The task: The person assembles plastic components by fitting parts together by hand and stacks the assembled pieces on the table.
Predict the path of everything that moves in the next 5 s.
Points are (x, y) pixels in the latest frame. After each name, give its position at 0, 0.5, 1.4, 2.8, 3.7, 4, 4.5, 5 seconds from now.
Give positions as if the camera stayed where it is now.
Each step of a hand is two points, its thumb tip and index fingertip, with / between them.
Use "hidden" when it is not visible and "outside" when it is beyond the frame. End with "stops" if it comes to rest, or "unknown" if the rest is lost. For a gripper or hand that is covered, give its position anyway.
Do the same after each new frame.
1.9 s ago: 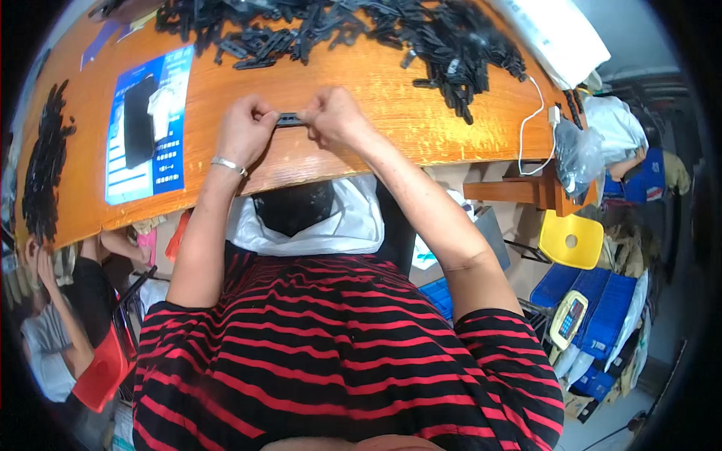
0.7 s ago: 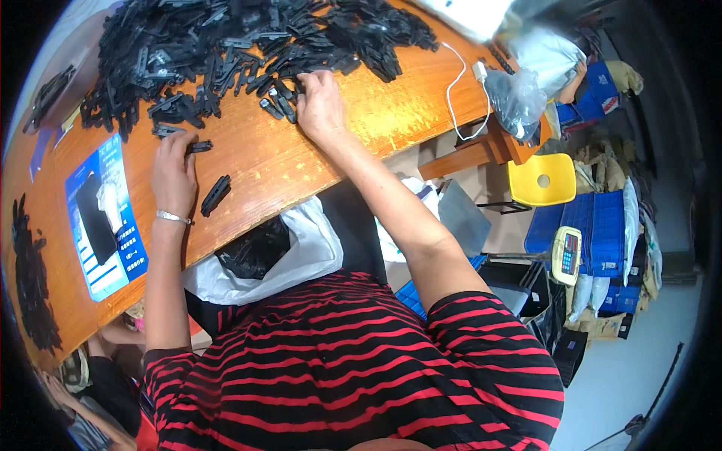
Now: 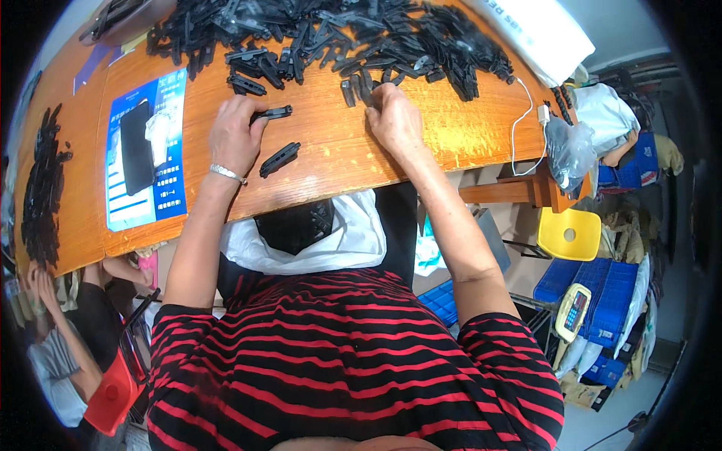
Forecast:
long black plastic clip: (273, 113) (271, 114) (266, 136) (283, 179) stops
long black plastic clip: (247, 85) (247, 85) (247, 85) (247, 85) (271, 103) (282, 130) (281, 132) (290, 154)
short black plastic cover: (372, 99) (373, 106) (287, 134) hidden hidden hidden hidden hidden
short black plastic cover: hidden hidden (344, 95) (346, 88) (282, 137) (282, 137) hidden hidden
left hand: (263, 118)/(261, 110) (265, 119)/(260, 112) (267, 146)/(268, 136) (253, 123)/(252, 112) (258, 111)/(258, 95) (273, 126)/(272, 118) (277, 126)/(267, 127) (276, 145)/(269, 145)
right hand: (371, 110)/(378, 96) (373, 115)/(382, 104) (297, 133)/(303, 132) (335, 101)/(353, 97) (288, 98)/(291, 96) (290, 129)/(303, 131) (291, 126)/(308, 129) (308, 137)/(324, 140)

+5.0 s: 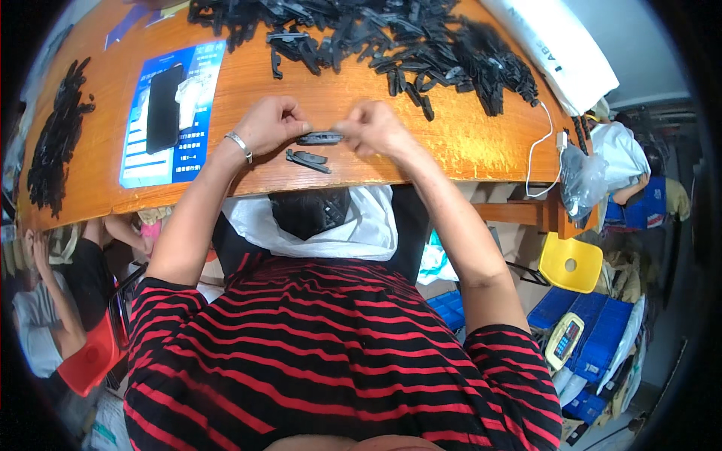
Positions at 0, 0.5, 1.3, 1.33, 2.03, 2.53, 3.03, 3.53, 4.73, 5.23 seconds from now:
long black plastic clip: (275, 64) (273, 76) (307, 94) (308, 94) (331, 102) (333, 115) (328, 127) stops
long black plastic clip: hidden hidden hidden hidden hidden (310, 59) (317, 67) (334, 95) (325, 99) (327, 106)
short black plastic cover: (393, 83) (368, 89) (328, 101) (324, 101) hidden hidden hidden hidden hidden hidden
short black plastic cover: hidden hidden hidden hidden hidden hidden (399, 76) (370, 98) (322, 107) hidden
left hand: (305, 128)/(298, 128) (267, 72)/(273, 67) (297, 86)/(300, 73) (298, 86)/(300, 74) (322, 90)/(319, 89) (321, 105)/(313, 102) (308, 66)/(314, 57) (326, 99)/(324, 91) (321, 91)/(313, 92) (320, 95)/(306, 95)
right hand: (338, 126)/(352, 131) (387, 87)/(394, 84) (350, 104)/(347, 97) (346, 104)/(343, 97) (341, 99)/(348, 106) (340, 117)/(355, 122) (395, 83)/(402, 71) (377, 86)/(375, 79) (337, 95)/(340, 101) (333, 103)/(345, 109)

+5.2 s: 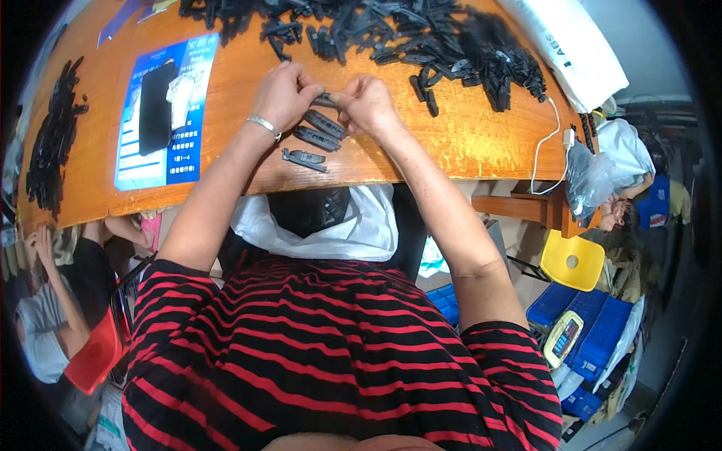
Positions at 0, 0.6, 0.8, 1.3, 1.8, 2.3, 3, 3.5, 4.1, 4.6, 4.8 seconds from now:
long black plastic clip: (325, 100) (324, 119) stops
long black plastic clip: (279, 48) (281, 56) (289, 60) (340, 72) (344, 86) (336, 110) stops
long black plastic clip: hidden hidden hidden hidden hidden (328, 43) (321, 58) (345, 70) (370, 80) (361, 89) (356, 90)
short black plastic cover: (417, 88) (389, 86) (341, 86) (339, 92) (339, 92) hidden hidden hidden hidden hidden hidden
short black plastic cover: hidden hidden (432, 103) (432, 103) (432, 103) (399, 97) (349, 91) (352, 94) (352, 94) (352, 94) hidden
left hand: (318, 88)/(303, 89) (272, 53)/(278, 44) (279, 54)/(281, 47) (332, 61)/(326, 57) (334, 78)/(322, 78) (328, 67)/(318, 63) (311, 52)/(308, 47) (346, 55)/(347, 58) (338, 70)/(334, 67) (352, 73)/(346, 74) (347, 77)/(338, 79)
right hand: (332, 97)/(344, 104) (391, 93)/(399, 87) (348, 93)/(355, 87) (346, 73)/(342, 76) (344, 85)/(360, 94) (411, 95)/(425, 94) (360, 91)/(365, 92) (363, 73)/(365, 60) (375, 65)/(373, 76) (366, 85)/(369, 90) (361, 88)/(368, 93)

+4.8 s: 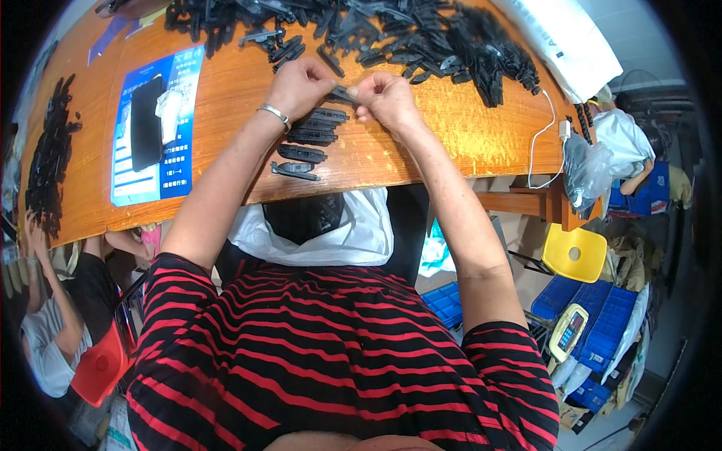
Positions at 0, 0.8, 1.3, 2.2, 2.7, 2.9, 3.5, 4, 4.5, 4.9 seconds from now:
long black plastic clip: hidden hidden (289, 59) (292, 74) (301, 90) (322, 94) (336, 111) (326, 140) (321, 163) (321, 163)
long black plastic clip: (331, 61) (331, 61) (331, 61) (331, 61) (331, 61) (331, 61) (331, 61) (331, 61) (332, 70) (322, 94)
short black plastic cover: hidden hidden hidden (371, 73) (320, 115) (327, 112) hidden hidden hidden hidden
short black plastic cover: hidden hidden hidden hidden (370, 69) (370, 69) (370, 69) (370, 69) (360, 82) (351, 111)
left hand: (334, 81)/(325, 83) (327, 89)/(315, 87) (291, 184)/(286, 182) (286, 80)/(285, 70) (294, 94)/(288, 88) (312, 92)/(307, 94) (325, 101)/(314, 104) (314, 115)/(304, 114) (321, 73)/(322, 64) (314, 90)/(309, 91)
right hand: (348, 91)/(356, 95) (342, 101)/(357, 101) (329, 198)/(332, 189) (372, 81)/(378, 66) (326, 114)/(336, 105) (330, 95)/(334, 84) (345, 103)/(354, 110) (343, 126)/(355, 126) (352, 89)/(368, 74) (358, 114)/(350, 101)

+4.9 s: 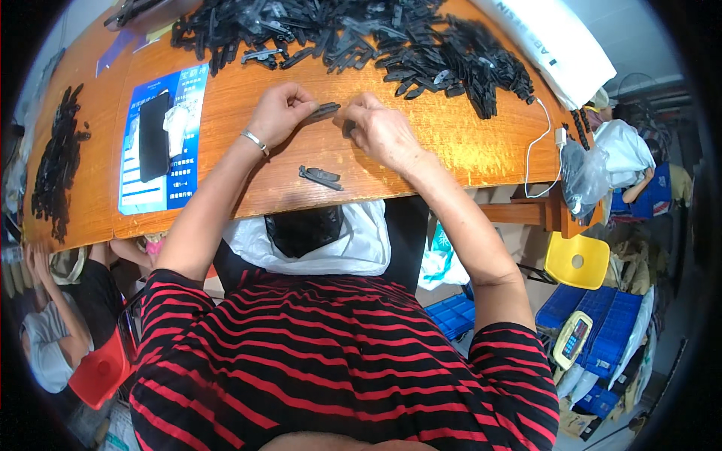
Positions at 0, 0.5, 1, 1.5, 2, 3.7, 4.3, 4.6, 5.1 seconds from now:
long black plastic clip: (322, 112) (318, 110) (338, 123) (329, 129) (327, 129) (345, 131) (332, 171) stops
short black plastic cover: (347, 127) (325, 125) (331, 129) hidden hidden hidden hidden hidden hidden
left hand: (314, 108)/(309, 108) (307, 106)/(304, 106) (330, 115)/(324, 115) (321, 118)/(307, 116) (328, 139)/(322, 121) (332, 127)/(323, 128) (326, 140)/(317, 139) (341, 76)/(342, 57) (315, 88)/(319, 83)
right hand: (355, 130)/(347, 118) (329, 125)/(337, 112) (349, 119)/(354, 122) (340, 126)/(350, 131) (346, 125)/(349, 136) (353, 122)/(358, 130) (345, 158)/(359, 165) (379, 74)/(376, 68) (364, 100)/(366, 91)

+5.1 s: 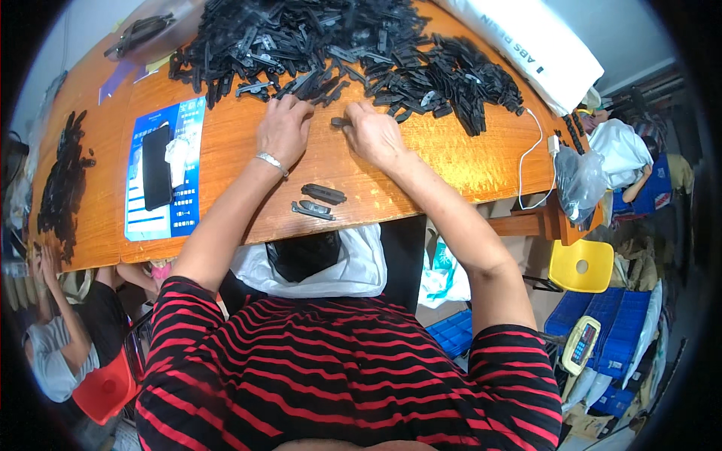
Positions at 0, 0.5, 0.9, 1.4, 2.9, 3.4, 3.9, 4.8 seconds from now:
long black plastic clip: hidden (314, 108) (331, 123) (333, 154) (327, 185) stops
long black plastic clip: hidden hidden hidden (336, 98) (334, 102) (342, 105) (345, 141) (334, 166)
short black plastic cover: (340, 122) (324, 158) (327, 164) (327, 164) hidden hidden hidden hidden
left hand: (306, 119)/(310, 114) (309, 114)/(301, 109) (339, 135)/(333, 137) (324, 141)/(319, 141) (324, 108)/(317, 104) (342, 114)/(335, 115) (337, 130)/(334, 122) (327, 147)/(318, 147)
right hand: (353, 128)/(355, 119) (336, 153)/(344, 152) (336, 139)/(343, 119) (341, 150)/(347, 157) (352, 144)/(358, 140) (341, 128)/(344, 110) (354, 144)/(356, 154) (357, 158)/(366, 161)

